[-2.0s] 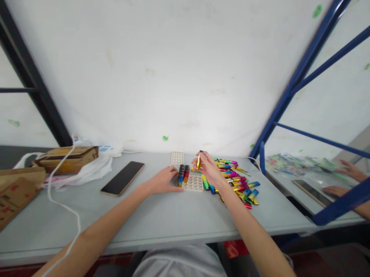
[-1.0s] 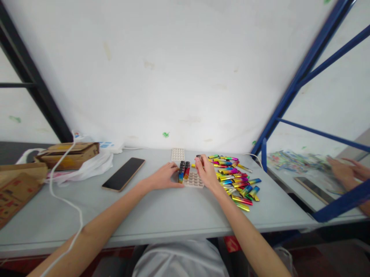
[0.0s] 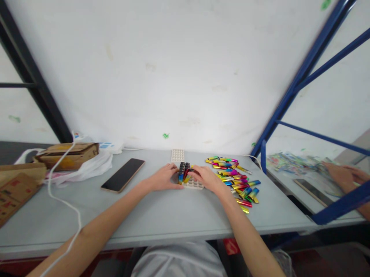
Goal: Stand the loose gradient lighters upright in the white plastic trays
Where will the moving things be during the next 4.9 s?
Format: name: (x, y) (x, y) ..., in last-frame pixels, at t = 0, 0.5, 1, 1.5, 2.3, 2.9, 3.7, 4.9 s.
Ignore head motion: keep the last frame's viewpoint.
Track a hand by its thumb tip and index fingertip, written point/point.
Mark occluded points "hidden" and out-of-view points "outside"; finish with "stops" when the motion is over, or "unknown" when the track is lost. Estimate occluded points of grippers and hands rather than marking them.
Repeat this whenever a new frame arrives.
green-yellow gradient lighter: hidden hidden (209, 160) (207, 161) (201, 162) (199, 167) (202, 165) (187, 178)
right hand: (187, 174)/(189, 176) (188, 173)/(194, 179) (211, 160)/(209, 158) unknown

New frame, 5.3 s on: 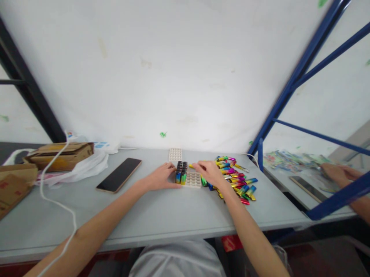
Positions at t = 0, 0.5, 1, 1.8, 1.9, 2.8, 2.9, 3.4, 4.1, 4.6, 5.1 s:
blue-yellow gradient lighter: hidden (223, 159) (220, 155) (197, 162) (198, 163) (189, 169) stops
blue-yellow gradient lighter: hidden hidden hidden hidden hidden hidden hidden hidden (220, 159) (216, 155) (198, 165)
right hand: (192, 165)/(198, 174) (227, 167)/(224, 167) (222, 152)/(222, 148) (190, 158)/(195, 169) (191, 159)/(196, 170) (187, 167)/(191, 172) (186, 170)/(191, 174) (216, 153)/(211, 152) (217, 162)/(216, 162) (214, 145)/(214, 148) (193, 159)/(191, 158)

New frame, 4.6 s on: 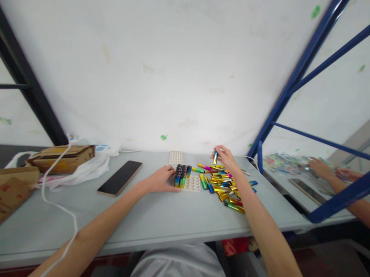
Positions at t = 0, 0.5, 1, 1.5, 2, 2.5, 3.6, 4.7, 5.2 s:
blue-yellow gradient lighter: (216, 158) (199, 168) (202, 165) (202, 165) (192, 174) (190, 174) stops
right hand: (214, 148)/(214, 150) (194, 161)/(191, 161) (195, 159)/(197, 169) (195, 161)/(198, 170) (189, 168)/(196, 176) (189, 173)/(194, 180) (206, 168)/(205, 168) unknown

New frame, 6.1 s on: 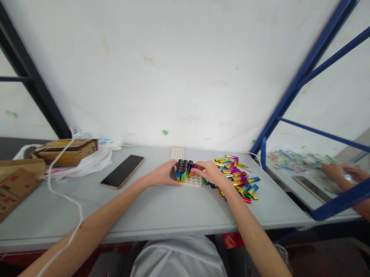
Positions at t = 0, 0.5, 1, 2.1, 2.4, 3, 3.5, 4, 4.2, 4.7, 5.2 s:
blue-yellow gradient lighter: (210, 179) (210, 179) (210, 178) (204, 156) (204, 157) (204, 159) (192, 173) stops
right hand: (190, 170)/(195, 174) (198, 162)/(203, 169) (210, 184)/(210, 179) (203, 147)/(201, 151) unknown

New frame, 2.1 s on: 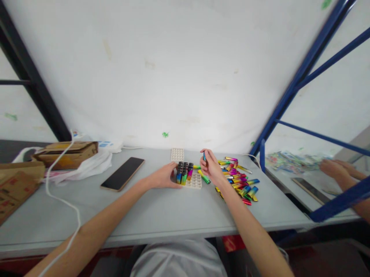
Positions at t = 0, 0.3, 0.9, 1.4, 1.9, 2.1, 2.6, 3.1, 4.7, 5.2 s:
blue-yellow gradient lighter: (204, 158) (204, 159) (204, 161) (192, 176) stops
green-yellow gradient lighter: (198, 167) (198, 167) (198, 167) (198, 167) (198, 167) (198, 167) (198, 167) (199, 166) (206, 163) (206, 164)

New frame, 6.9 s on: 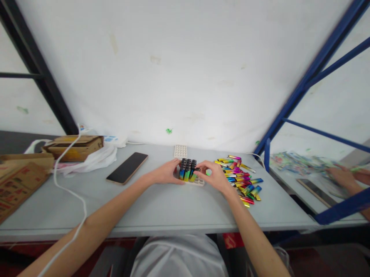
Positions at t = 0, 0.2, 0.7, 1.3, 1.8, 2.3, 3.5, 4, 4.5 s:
gold gradient lighter: hidden hidden hidden hidden (218, 161) (214, 160) (208, 160) (197, 168) (197, 169)
right hand: (193, 172)/(195, 170) (190, 175)/(193, 172) (191, 174)/(197, 175) (209, 163)/(209, 166) (223, 163)/(220, 163) (216, 154)/(214, 154) (204, 159)/(203, 163) (197, 169)/(200, 173) (199, 173)/(200, 173)

